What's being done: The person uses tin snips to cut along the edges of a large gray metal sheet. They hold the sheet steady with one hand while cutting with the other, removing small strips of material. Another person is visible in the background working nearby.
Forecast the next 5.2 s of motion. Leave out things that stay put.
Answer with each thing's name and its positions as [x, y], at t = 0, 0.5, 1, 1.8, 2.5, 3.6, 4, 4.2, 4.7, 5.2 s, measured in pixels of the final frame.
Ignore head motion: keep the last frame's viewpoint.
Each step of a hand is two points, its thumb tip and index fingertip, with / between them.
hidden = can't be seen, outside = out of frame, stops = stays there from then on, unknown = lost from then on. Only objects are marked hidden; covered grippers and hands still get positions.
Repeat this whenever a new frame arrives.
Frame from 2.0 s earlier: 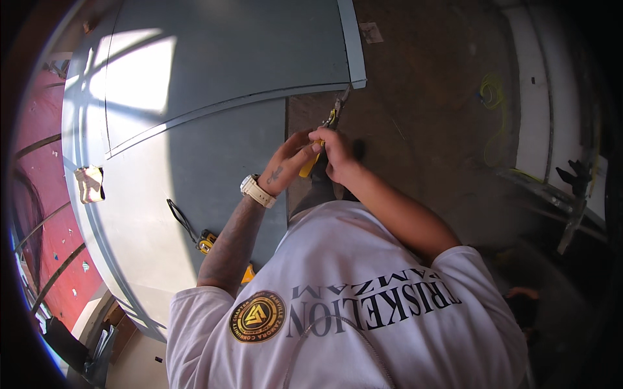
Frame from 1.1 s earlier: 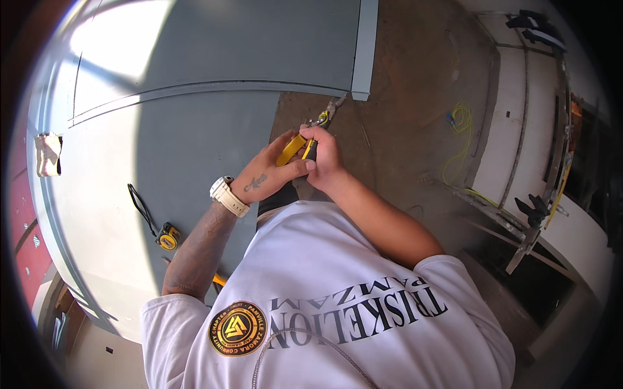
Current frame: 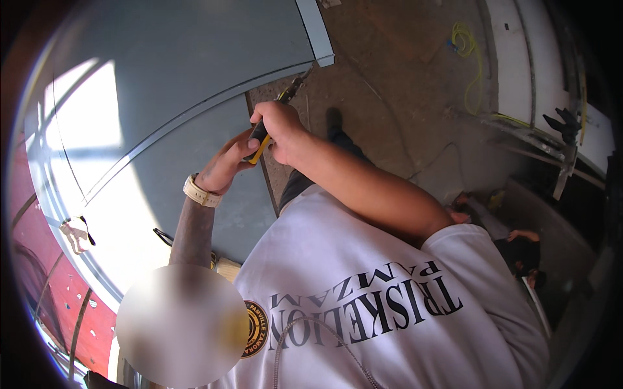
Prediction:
yellow and black tin snips: [281, 101] [283, 101] [279, 99] [285, 96] [288, 94] [290, 97] [328, 109] [380, 94] [386, 48] [328, 48]
left hand: [252, 138]/[263, 135] [254, 137]/[269, 137] [247, 131]/[263, 134] [258, 138]/[274, 140] [263, 137]/[271, 127] [270, 137]/[272, 122] [298, 141]/[289, 126] [309, 112]/[295, 93] [280, 81]/[279, 37] [276, 88]/[277, 45]
right hand: [251, 116]/[258, 116] [256, 114]/[263, 114] [253, 109]/[261, 113] [260, 111]/[267, 113] [266, 111]/[271, 115] [269, 110]/[275, 111] [314, 117]/[316, 119] [368, 98]/[368, 97] [384, 68]/[384, 52] [322, 74]/[320, 41]

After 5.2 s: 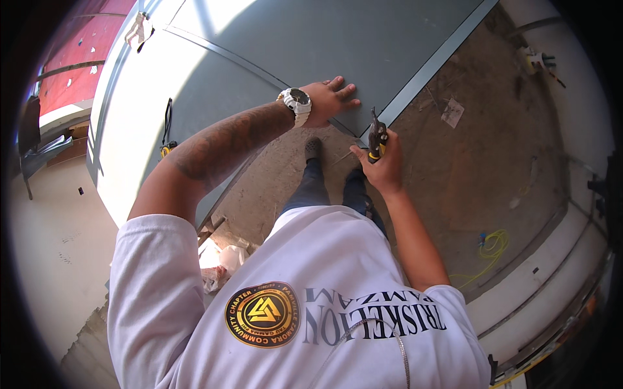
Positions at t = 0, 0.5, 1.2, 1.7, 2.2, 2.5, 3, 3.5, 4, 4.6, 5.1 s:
yellow and black tin snips: [376, 140] [388, 141] [459, 213] [464, 227] [506, 183] [531, 164] [545, 84] [538, 23] [539, 17] hidden hidden
left hand: [323, 123]/[358, 101] [337, 121]/[368, 107] [351, 101]/[353, 77] [387, 62]/[376, 42] outside outside outside outside outside outside outside
right hand: [352, 149]/[377, 131] [361, 146]/[387, 134] [443, 212]/[458, 215] [454, 224]/[459, 226] [498, 180]/[501, 183] [522, 163]/[525, 165] [548, 97]/[547, 96] [543, 33]/[541, 30] [545, 27]/[541, 24] unknown

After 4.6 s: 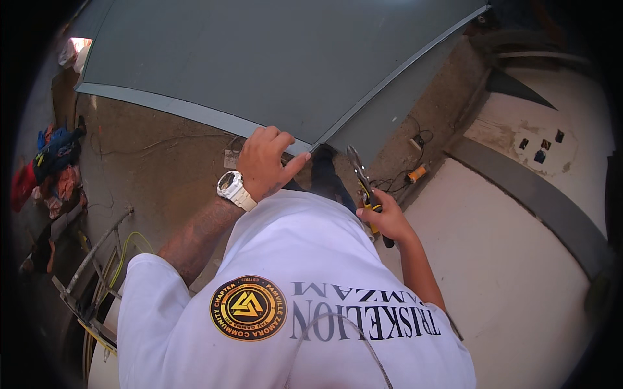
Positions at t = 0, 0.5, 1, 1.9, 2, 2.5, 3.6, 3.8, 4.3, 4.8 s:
yellow and black tin snips: [368, 194] [375, 169] [362, 175] [361, 162] [362, 160] [361, 160] [363, 160] [365, 158] [362, 155] [363, 153]
large gray metal sheet with folded edges: [273, 44] [273, 44] [297, 62] [277, 73] [275, 72] [276, 73] [275, 71] [275, 70] [277, 69] [280, 65]
left hand: [301, 153]/[287, 145] [287, 135]/[288, 136] [259, 152]/[262, 148] [273, 165]/[276, 156] stops
right hand: [358, 211]/[362, 201] [374, 191]/[367, 176] [370, 196]/[361, 186] [379, 179]/[376, 177] [380, 178]/[377, 177] [378, 176]/[377, 178] [386, 169]/[383, 167] [390, 168]/[382, 168] [384, 165]/[380, 166] [382, 163]/[380, 162]

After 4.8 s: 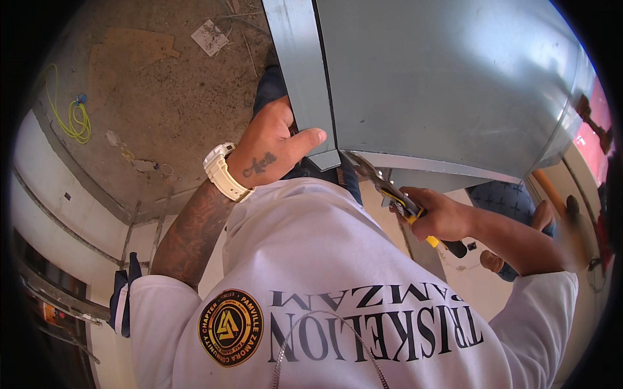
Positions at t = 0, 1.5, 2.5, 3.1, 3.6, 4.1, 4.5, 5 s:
yellow and black tin snips: [401, 199] [395, 188] [380, 192] [385, 200] [428, 118] [414, 86] stops
large gray metal sheet with folded edges: [448, 68] [459, 73] [443, 30] [441, 15] [441, 15] [439, 15] [437, 16] [431, 10]
left hand: [320, 135]/[330, 119] [324, 131]/[334, 116] [300, 73]/[290, 64] [264, 116]/[275, 77] [328, 81]/[339, 30] [334, 85]/[343, 40] [336, 88]/[342, 46] [284, 102]/[267, 48]
right hand: [419, 235]/[404, 217] [416, 222]/[415, 205] [367, 216]/[371, 203] [374, 216]/[381, 202] [406, 138]/[429, 128] [391, 104]/[420, 95] stops

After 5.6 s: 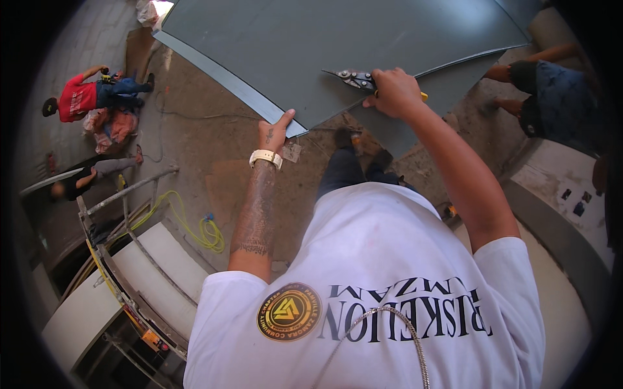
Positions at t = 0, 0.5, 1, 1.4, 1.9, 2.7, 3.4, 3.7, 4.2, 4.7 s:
yellow and black tin snips: [368, 82] [359, 84] [360, 84] [360, 83] [361, 83] [359, 82] [357, 84] [365, 78] [434, 125] [282, 106]
large gray metal sheet with folded edges: [331, 34] [329, 37] [327, 35] [328, 31] [328, 37] [338, 12] [342, 10] outside outside outside
left hand: [292, 112]/[281, 116] [282, 113]/[270, 117] [277, 116]/[265, 116] [290, 122]/[273, 107] [305, 130]/[281, 114] [335, 123]/[309, 95] [334, 120]/[314, 100] [341, 112]/[318, 91] [270, 131]/[259, 117] [233, 159]/[231, 146]
right hand: [367, 103]/[378, 84] [362, 107]/[370, 88] [361, 107]/[369, 91] [362, 106]/[369, 89] [364, 106]/[372, 90] [360, 108]/[368, 86] [359, 108]/[369, 86] [366, 102]/[374, 78] [417, 136]/[428, 120] [269, 125]/[284, 110]

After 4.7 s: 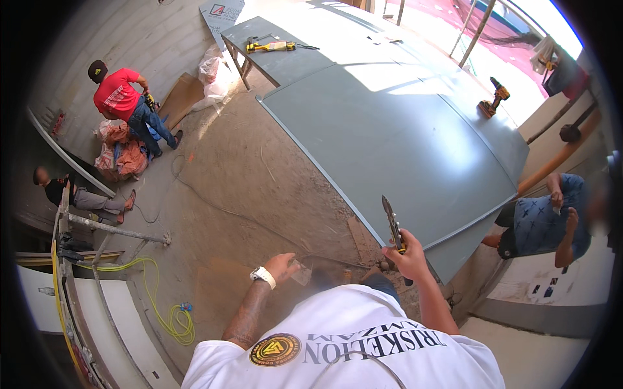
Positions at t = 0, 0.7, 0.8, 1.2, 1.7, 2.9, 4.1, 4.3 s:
yellow and black tin snips: [397, 238] [363, 192] [358, 181] [361, 170] [317, 205] [334, 205] [359, 169] [381, 163]
large gray metal sheet with folded edges: [394, 141] [394, 141] [394, 141] [394, 141] [394, 141] [381, 149] [356, 115] [357, 116]
left hand: [299, 266]/[293, 253] [271, 217]/[268, 209] [266, 203]/[264, 196] [237, 131]/[236, 128] [288, 88]/[288, 83] [277, 106]/[273, 105] [249, 120]/[246, 119] [257, 129]/[255, 130]
right hand: [385, 250]/[394, 242] [348, 199]/[355, 193] [345, 187]/[355, 183] [346, 173]/[357, 172] [307, 197]/[318, 205] [324, 198]/[336, 205] [346, 163]/[360, 161] [371, 159]/[381, 159]

